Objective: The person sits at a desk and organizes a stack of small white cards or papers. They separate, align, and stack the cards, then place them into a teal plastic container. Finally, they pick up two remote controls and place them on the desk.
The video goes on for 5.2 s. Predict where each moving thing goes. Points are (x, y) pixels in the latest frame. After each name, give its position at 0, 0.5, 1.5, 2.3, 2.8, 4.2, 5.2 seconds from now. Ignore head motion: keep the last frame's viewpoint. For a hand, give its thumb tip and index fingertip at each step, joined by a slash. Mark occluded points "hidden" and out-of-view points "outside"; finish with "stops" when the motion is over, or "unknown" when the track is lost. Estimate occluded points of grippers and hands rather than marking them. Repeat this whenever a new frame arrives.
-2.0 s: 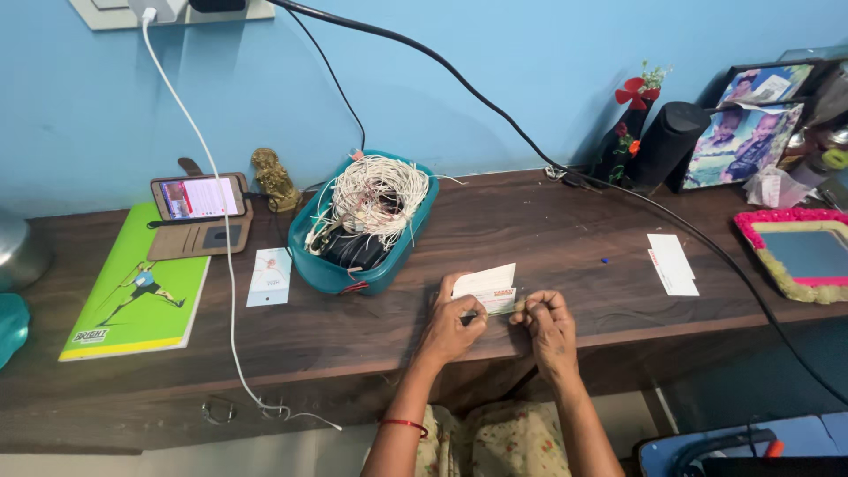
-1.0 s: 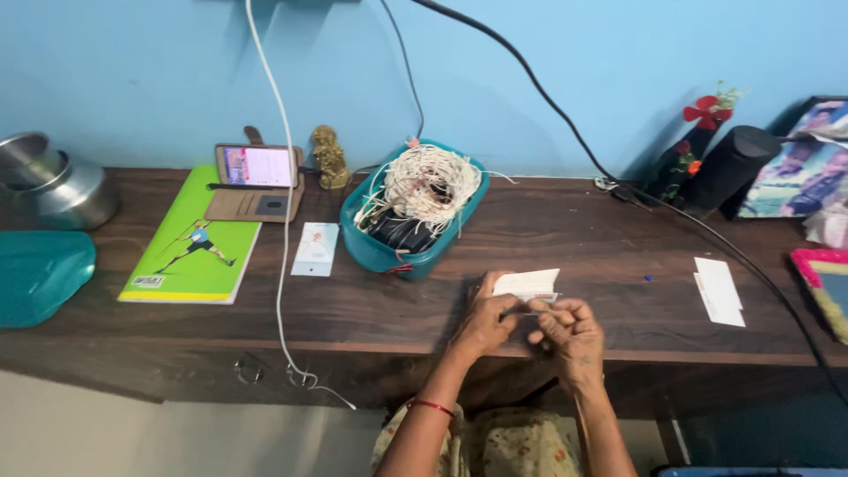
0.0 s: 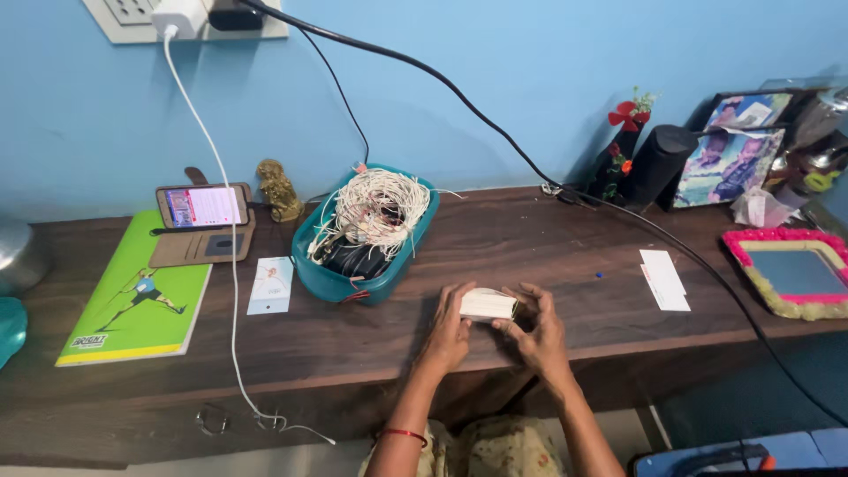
stack of white cards: (488, 305) (488, 307) (467, 299) (483, 308) (490, 308) (495, 334) (360, 210)
left hand: (464, 324)/(473, 282) (462, 326)/(475, 286) (462, 303)/(454, 287) (484, 320)/(466, 283) (480, 322)/(460, 269) (480, 348)/(465, 302) (337, 253)/(313, 239)
right hand: (496, 322)/(523, 287) (490, 325)/(508, 272) (473, 342)/(495, 258) (482, 329)/(497, 284) (532, 322)/(546, 291) (492, 303)/(511, 264) (363, 198)/(362, 185)

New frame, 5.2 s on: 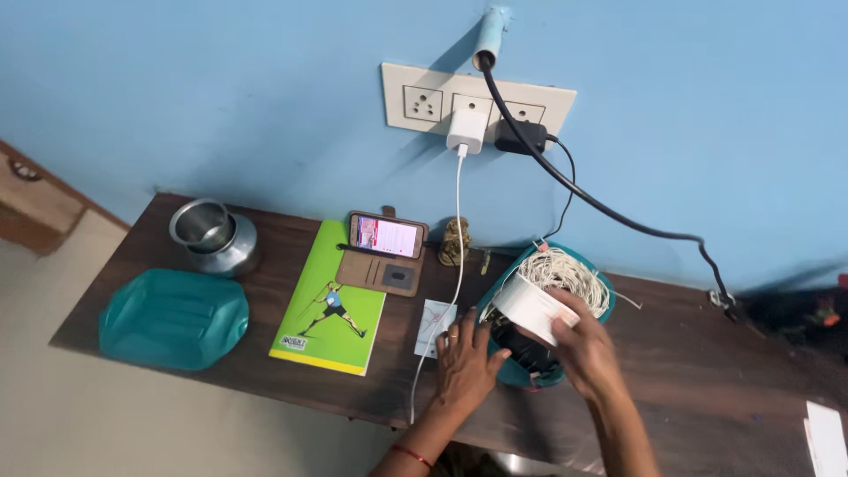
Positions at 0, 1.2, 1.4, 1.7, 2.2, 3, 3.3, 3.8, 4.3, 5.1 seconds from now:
stack of white cards: (535, 309) (503, 317) (506, 309) (503, 315) (554, 344) (580, 368) hidden hidden hidden (598, 353)
teal plastic container with wires: (546, 315) (546, 315) (546, 315) (546, 315) (586, 340) (616, 358) stops
left hand: (510, 351)/(486, 324) (500, 347)/(483, 328) (492, 341)/(481, 327) (487, 312)/(478, 303) (538, 342)/(523, 346) (576, 356)/(572, 330) (611, 372)/(599, 330) (604, 377)/(607, 338) (611, 380)/(615, 334) (614, 362)/(606, 323)
right hand: (556, 320)/(551, 296) (511, 302)/(504, 273) (527, 299)/(524, 270) (532, 334)/(516, 293) (628, 345)/(641, 343) (668, 371)/(677, 360) (665, 372)/(673, 358) (666, 369)/(673, 364) (669, 371)/(676, 368) (670, 376)/(680, 368)

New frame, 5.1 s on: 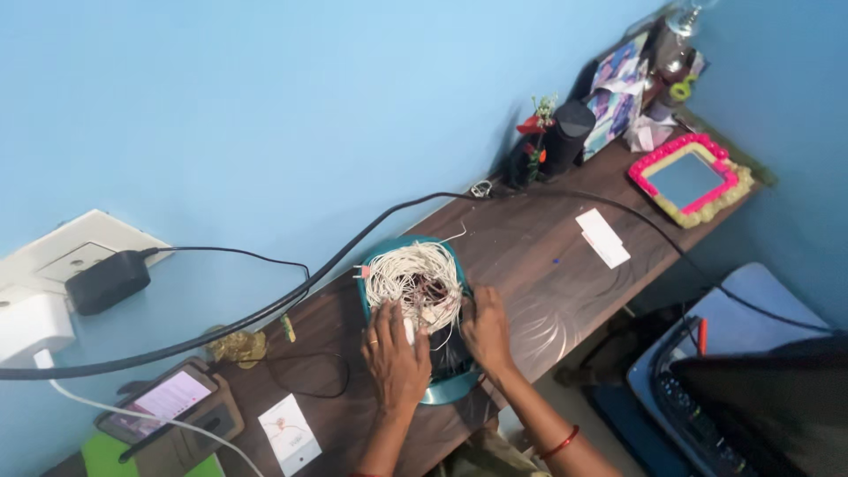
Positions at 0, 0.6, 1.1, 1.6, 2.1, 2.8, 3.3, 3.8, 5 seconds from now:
stack of white cards: (408, 331) (401, 348) stops
small yellow-green item: (289, 327) (289, 327) (289, 327) (346, 323) (420, 318) (420, 316) (425, 316) hidden (413, 331)
left hand: (422, 330)/(395, 302) (397, 334)/(383, 309) (313, 332)/(311, 336) (320, 326)/(307, 311) (422, 342)/(414, 334) (427, 336)/(422, 327) (431, 339)/(427, 326) (354, 428)/(349, 408) outside
right hand: (469, 300)/(471, 286) (446, 308)/(446, 279) (450, 302)/(453, 281) (452, 299)/(457, 278) (476, 284)/(467, 257) (454, 274)/(453, 269) (451, 270)/(468, 273) (443, 292)/(440, 280) (457, 272)/(455, 263)

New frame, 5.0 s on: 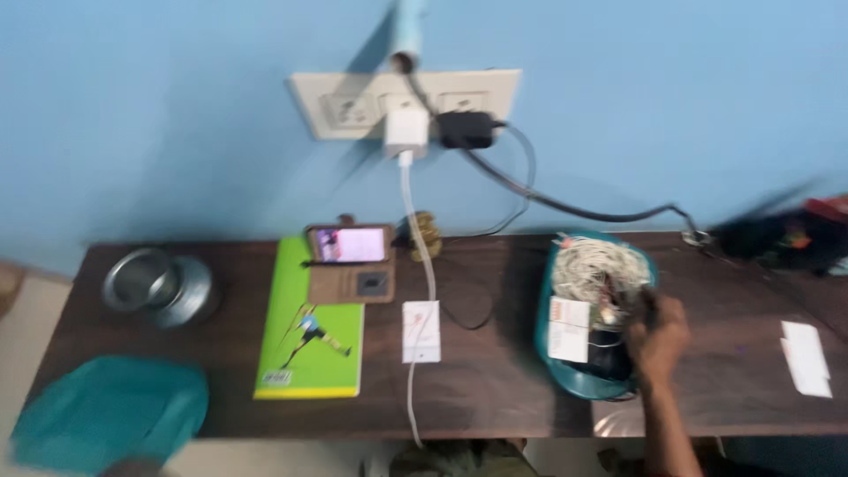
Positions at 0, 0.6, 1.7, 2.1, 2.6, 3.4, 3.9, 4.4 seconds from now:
teal plastic lid: (110, 416) (416, 333) (452, 340) (463, 345) (523, 323) (584, 329) (573, 328) (566, 316)
left hand: (183, 398)/(148, 433) (525, 423)/(522, 388) (429, 333)/(436, 334) (436, 323)/(423, 341) (503, 299)/(482, 305) (589, 324)/(548, 299) (579, 329)/(538, 295) (577, 322)/(560, 281)
right hand: (642, 300)/(644, 292) (556, 433)/(554, 356) (644, 329)/(666, 313) (639, 329)/(651, 314) (672, 328)/(670, 327) (675, 340)/(669, 333) (653, 337)/(667, 331) (663, 339)/(672, 336)

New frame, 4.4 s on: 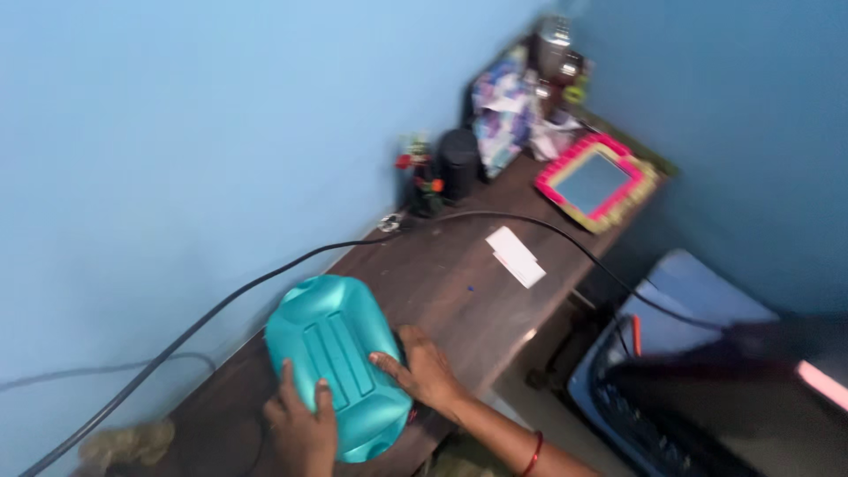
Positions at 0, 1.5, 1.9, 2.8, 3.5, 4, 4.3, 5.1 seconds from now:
teal plastic lid: (337, 367) (344, 328) stops
black remote control: hidden (604, 410) (604, 410) (573, 396) (577, 430) (589, 443) (563, 415) (480, 383)
black remote control: hidden (659, 454) (659, 454) (659, 454) (648, 447) (637, 445) (627, 465) (495, 335)
left hand: (325, 387)/(283, 365) outside/(518, 473) (538, 446)/(544, 422) (579, 374)/(571, 366) (620, 422)/(611, 412) (639, 437)/(634, 423) (597, 402)/(596, 393) (472, 366)/(471, 352)
right hand: (374, 357)/(395, 333) (582, 475)/(593, 464) (643, 442)/(653, 439) (622, 428)/(620, 417) (684, 461)/(697, 466) (674, 454)/(675, 457) outside (499, 360)/(507, 340)

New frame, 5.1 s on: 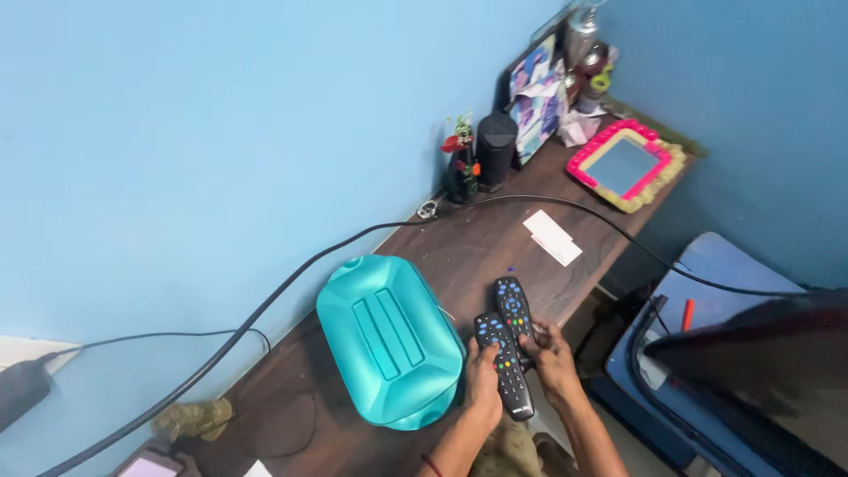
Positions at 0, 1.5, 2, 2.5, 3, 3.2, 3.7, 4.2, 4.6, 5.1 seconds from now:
teal plastic container with wires: (404, 344) (404, 344) (404, 344) (404, 344) (404, 344) (404, 344) (404, 344) (404, 344) (404, 344) (370, 343)
teal plastic lid: (390, 341) (390, 341) (390, 341) (390, 341) (390, 341) (390, 341) (390, 341) (357, 353) (363, 350) (372, 343)
black remote control: (504, 366) (439, 316) (441, 320) (446, 318) (447, 318) (447, 315) (457, 304) (445, 315) stops
black remote control: (515, 318) (488, 290) (491, 288) (493, 287) (492, 289) (491, 289) (485, 295) (473, 298) stops
left hand: (495, 345)/(493, 333) (464, 319)/(432, 302) (475, 320)/(442, 304) (483, 318)/(450, 302) (483, 321)/(455, 302) (480, 321)/(452, 300) (487, 317)/(479, 294) (372, 328)/(341, 314) (372, 329)/(342, 315) (346, 358)/(305, 364)
right hand: (522, 339)/(528, 320) (513, 300)/(517, 294) (513, 300)/(518, 297) (513, 302)/(519, 293) (512, 300)/(519, 302) (511, 299)/(521, 309) (511, 297)/(511, 301) (503, 299)/(505, 302) (454, 318)/(452, 305) (404, 351)/(408, 312)

